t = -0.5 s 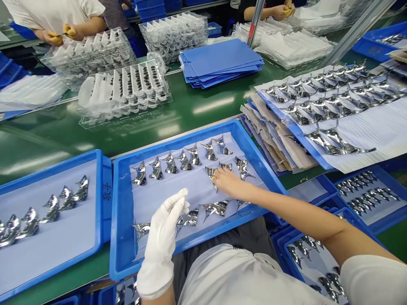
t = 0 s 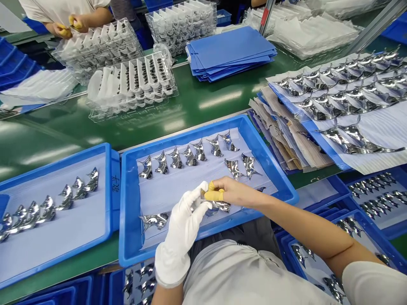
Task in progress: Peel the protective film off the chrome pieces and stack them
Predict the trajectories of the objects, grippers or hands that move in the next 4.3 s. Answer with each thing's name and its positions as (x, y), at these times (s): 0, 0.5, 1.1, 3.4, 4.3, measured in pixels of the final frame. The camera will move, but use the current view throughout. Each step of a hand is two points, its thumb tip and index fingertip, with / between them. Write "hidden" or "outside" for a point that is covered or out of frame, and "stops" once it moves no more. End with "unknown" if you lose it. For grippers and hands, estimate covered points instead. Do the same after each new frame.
curved chrome piece: (205, 196) (193, 204) (197, 217) (391, 135) (378, 136)
curved chrome piece: (233, 169) (233, 169) (233, 169) (233, 169) (216, 193)
left hand: (210, 202)/(206, 186) (191, 201)/(188, 187) (176, 199)/(184, 194) unknown
right hand: (205, 195)/(213, 199) (206, 216)/(202, 220) (202, 219)/(210, 219) (391, 132)/(393, 133) (223, 190)/(226, 194)

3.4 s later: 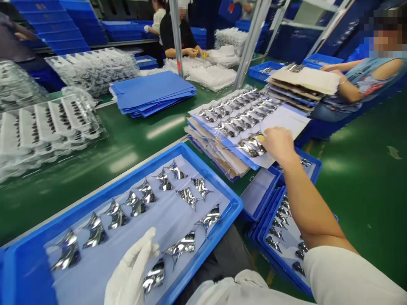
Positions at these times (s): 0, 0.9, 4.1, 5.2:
curved chrome piece: (188, 197) (168, 236) outside (114, 292)
right hand: (263, 137)/(265, 136) (171, 231)/(177, 234) outside (139, 296)/(145, 297)

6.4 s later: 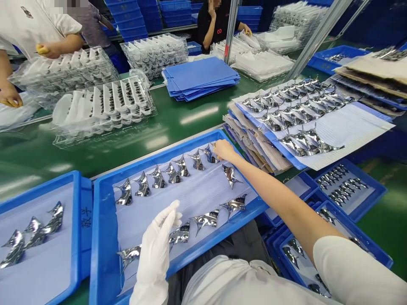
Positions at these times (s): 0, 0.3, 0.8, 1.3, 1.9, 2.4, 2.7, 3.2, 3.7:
curved chrome piece: (230, 175) (230, 175) (230, 175) (230, 178) (197, 212) (174, 227) (174, 228) (174, 227) (184, 229)
left hand: (178, 213)/(178, 204) (179, 217)/(179, 207) (176, 213)/(176, 206) (180, 212)/(182, 203) (201, 218)/(197, 201) (168, 216)/(174, 212) (155, 216)/(172, 211) (158, 222)/(164, 213) (173, 219)/(171, 202)
right hand: (211, 150)/(215, 152) (209, 152)/(214, 151) (219, 162)/(221, 158) (235, 177)/(232, 178) (198, 211)/(207, 215) (190, 235)/(185, 239) (192, 234)/(188, 241) (190, 235)/(186, 239) (190, 229)/(192, 228)

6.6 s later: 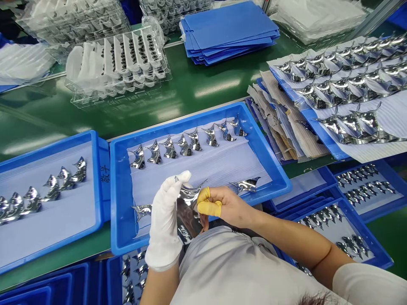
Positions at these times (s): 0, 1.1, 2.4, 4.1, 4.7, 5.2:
curved chrome piece: (189, 212) (193, 201) (200, 203) hidden hidden hidden
curved chrome piece: (143, 211) (143, 211) (143, 211) (143, 211) (148, 207) (128, 189)
left hand: (176, 184)/(185, 176) (192, 209)/(180, 194) (193, 204)/(183, 195) (120, 194)/(117, 191) (156, 206)/(154, 200) (131, 190)/(129, 184)
right hand: (196, 208)/(202, 213) (199, 208)/(203, 210) (205, 199)/(209, 205) unknown

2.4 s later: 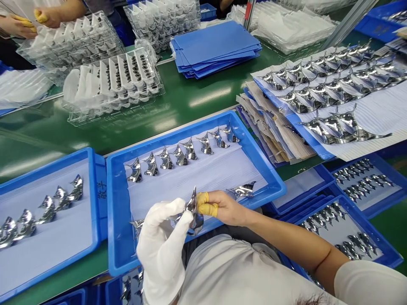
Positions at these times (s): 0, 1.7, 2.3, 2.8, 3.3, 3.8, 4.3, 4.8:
curved chrome piece: (193, 213) hidden hidden hidden (356, 123) stops
curved chrome piece: (137, 225) (137, 225) (144, 221) (120, 206) (180, 188) (185, 188) (182, 193) (170, 210)
left hand: (187, 215)/(176, 207) (116, 211)/(114, 207) (154, 219)/(152, 213) (127, 206)/(125, 199) (173, 210)/(169, 210) (175, 209)/(173, 207) (182, 203)/(175, 182) (161, 199)/(166, 190)

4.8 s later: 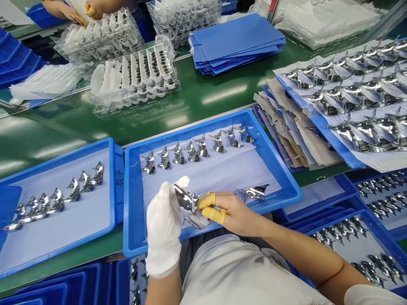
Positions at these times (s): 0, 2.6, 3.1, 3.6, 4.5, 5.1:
curved chrome piece: (189, 204) (193, 208) (194, 210) (195, 213) (195, 219) (194, 218)
left hand: (176, 193)/(181, 184) (182, 189)/(197, 180) (179, 193)/(196, 182) (183, 194)/(189, 176) (176, 200)/(184, 185) (184, 212)/(182, 196)
right hand: (203, 211)/(201, 218) (198, 214)/(204, 214) (199, 215)/(208, 216) (201, 215)/(209, 217) (201, 224)/(204, 224) (206, 231)/(206, 231)

